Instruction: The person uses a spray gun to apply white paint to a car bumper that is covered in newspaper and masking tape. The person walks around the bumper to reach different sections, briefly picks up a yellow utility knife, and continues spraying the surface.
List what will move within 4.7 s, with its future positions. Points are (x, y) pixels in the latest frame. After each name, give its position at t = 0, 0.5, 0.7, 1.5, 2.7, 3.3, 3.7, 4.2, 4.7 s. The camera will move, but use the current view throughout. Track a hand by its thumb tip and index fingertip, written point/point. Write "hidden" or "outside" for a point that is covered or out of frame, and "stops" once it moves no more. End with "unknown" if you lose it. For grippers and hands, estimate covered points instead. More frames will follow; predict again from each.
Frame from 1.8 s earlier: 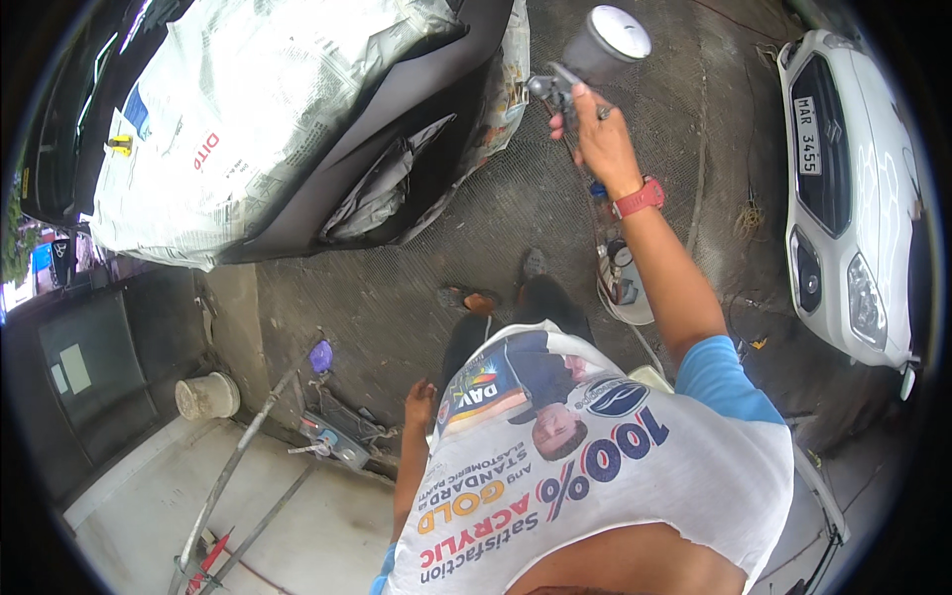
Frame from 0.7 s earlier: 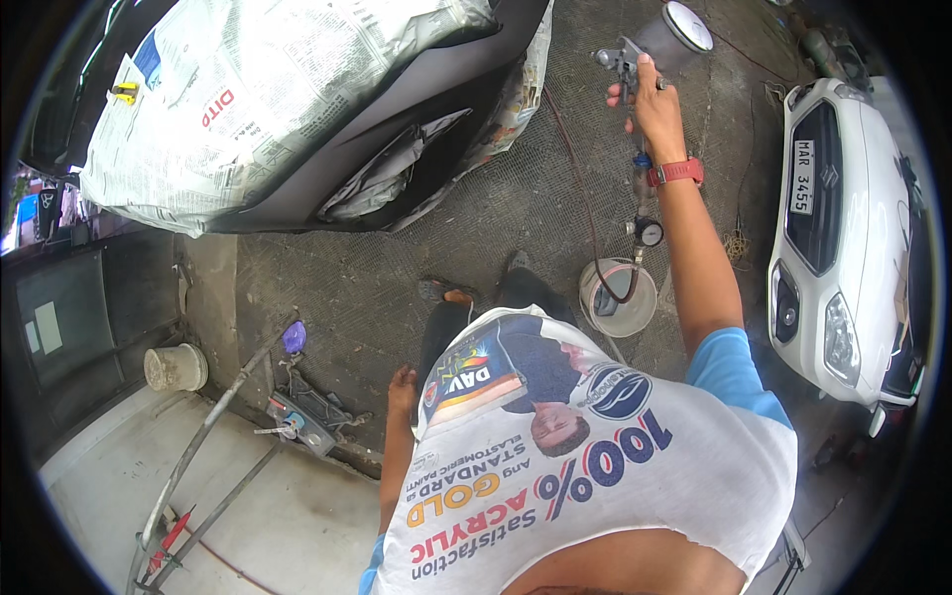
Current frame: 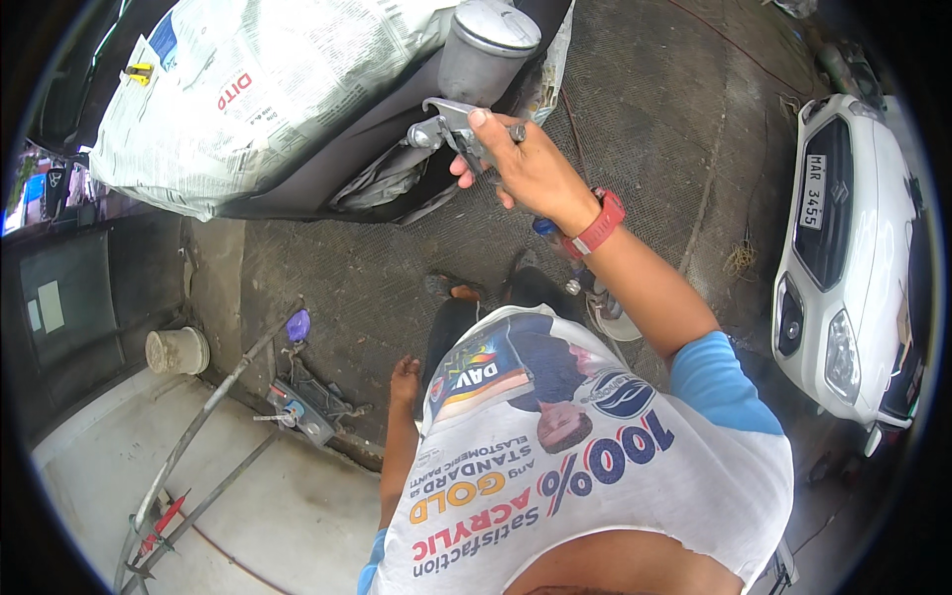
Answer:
gravity-feed paint spray gun: (463, 107) (612, 57) (594, 59) (625, 10) (658, 80) (526, 142) (563, 96) (636, 80) (486, 108)
right hand: (479, 108)/(456, 127) (620, 57)/(589, 73) (613, 62)/(577, 78) (639, 2)/(616, 22) (662, 79)/(637, 95) (524, 172)/(506, 149) (570, 108)/(546, 110) (637, 85)/(613, 86) (500, 118)/(476, 126)

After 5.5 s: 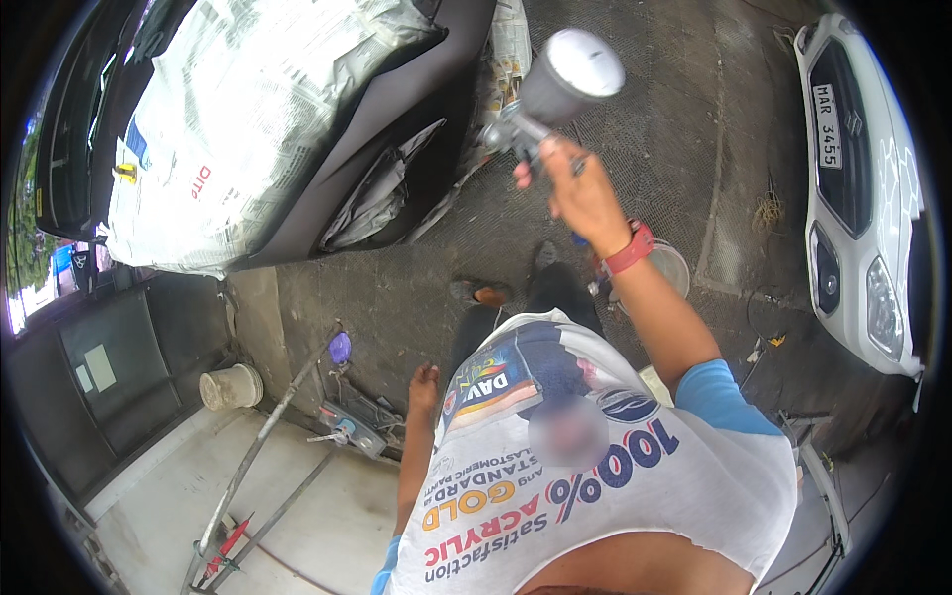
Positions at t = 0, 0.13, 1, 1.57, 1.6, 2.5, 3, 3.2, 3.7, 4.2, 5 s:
gravity-feed paint spray gun: (537, 115) (508, 141) outside outside outside (677, 54) (692, 24) outside (655, 13) (608, 27) outside
left hand: (435, 367)/(429, 362) (436, 356)/(430, 351) (474, 250)/(467, 248) (501, 204)/(493, 208) (505, 205)/(496, 209) (657, 282)/(648, 287) (597, 168)/(589, 177) (573, 120)/(562, 133) (676, 131)/(661, 146) (700, 79)/(672, 85) (657, 67)/(638, 70)
right hand: (545, 139)/(520, 127) (521, 163)/(500, 154) (556, 5)/(547, 29) outside outside/(587, 9) (708, 75)/(680, 69) (713, 35)/(701, 32) (713, 4)/(703, 1) (675, 18)/(662, 17) (624, 33)/(613, 32) (608, 6)/outside

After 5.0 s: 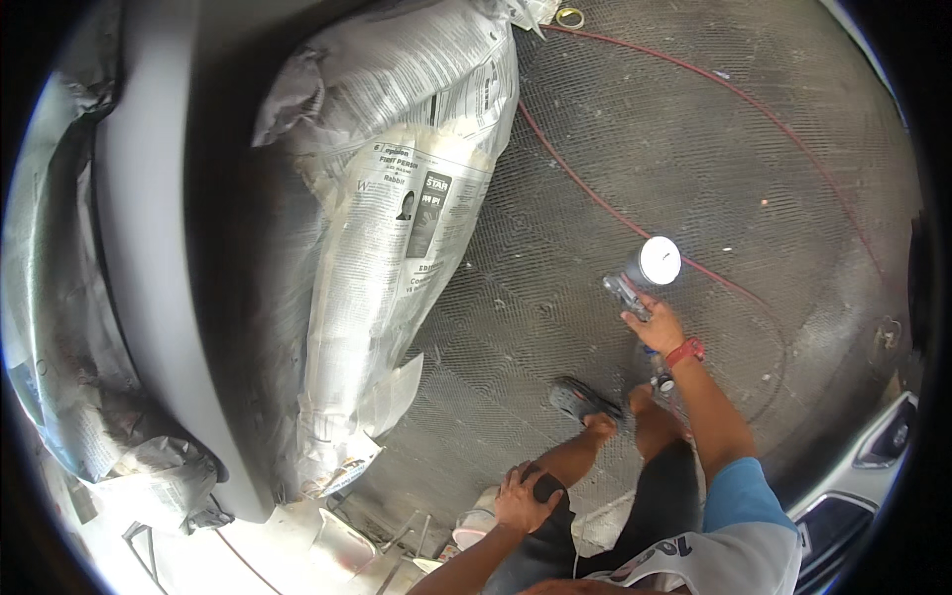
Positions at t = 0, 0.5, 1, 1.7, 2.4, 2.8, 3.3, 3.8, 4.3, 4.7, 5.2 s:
gravity-feed paint spray gun: (637, 281) (606, 54) (347, 33) (349, 23) (423, 41) outside (489, 3) (518, 13) outside hidden hidden
left hand: (560, 493)/(544, 470) (591, 509)/(579, 490) (592, 511)/(578, 492) (589, 511)/(576, 493) (593, 511)/(581, 496) (593, 512)/(581, 495) (594, 513)/(583, 497) (596, 510)/(583, 495) (606, 517)/(586, 492) (522, 514)/(522, 510) (517, 466)/(512, 453)
right hand: (626, 313)/(630, 281) (515, 181)/(549, 31) (264, 72)/outside (274, 53)/outside outside outside (324, 21)/outside outside outside unknown

